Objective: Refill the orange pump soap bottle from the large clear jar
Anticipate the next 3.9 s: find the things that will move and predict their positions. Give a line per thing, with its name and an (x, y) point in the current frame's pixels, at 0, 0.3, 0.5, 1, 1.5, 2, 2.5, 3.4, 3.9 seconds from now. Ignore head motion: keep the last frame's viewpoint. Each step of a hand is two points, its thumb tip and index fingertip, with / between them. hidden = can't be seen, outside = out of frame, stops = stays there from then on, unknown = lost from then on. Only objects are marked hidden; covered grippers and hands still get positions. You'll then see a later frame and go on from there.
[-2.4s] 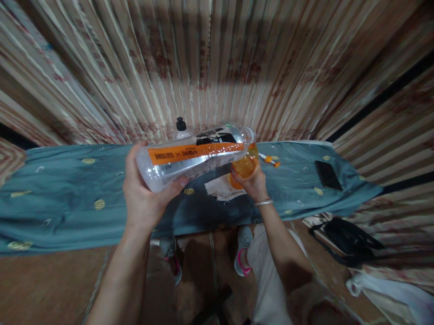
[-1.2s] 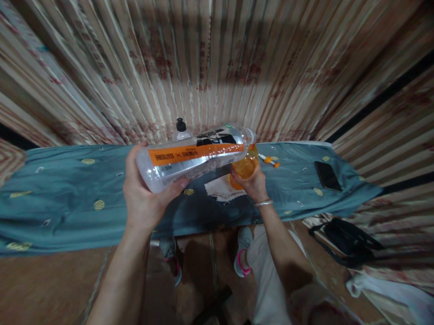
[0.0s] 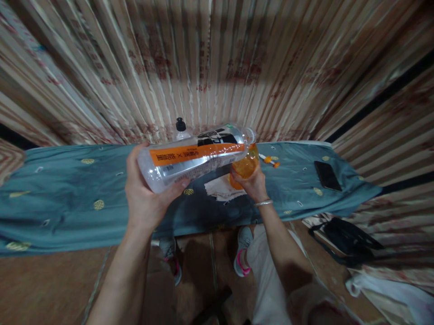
left hand: (189, 181)/(149, 144) (190, 181)/(150, 144) (190, 180)/(151, 145) (189, 180)/(154, 146) (192, 179)/(156, 146) stops

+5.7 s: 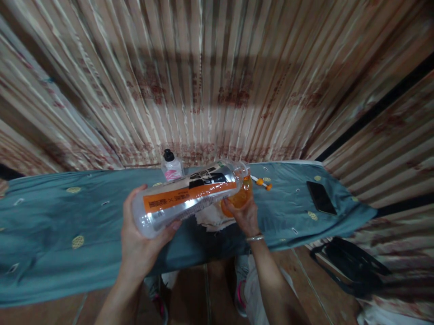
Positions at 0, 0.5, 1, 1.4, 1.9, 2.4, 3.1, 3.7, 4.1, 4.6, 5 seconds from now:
left hand: (178, 218)/(145, 187) (177, 217)/(146, 185) (180, 218)/(146, 185) (181, 218)/(148, 186) (181, 218)/(149, 186) (181, 217)/(149, 185) (180, 220)/(143, 184) (178, 220)/(142, 183) stops

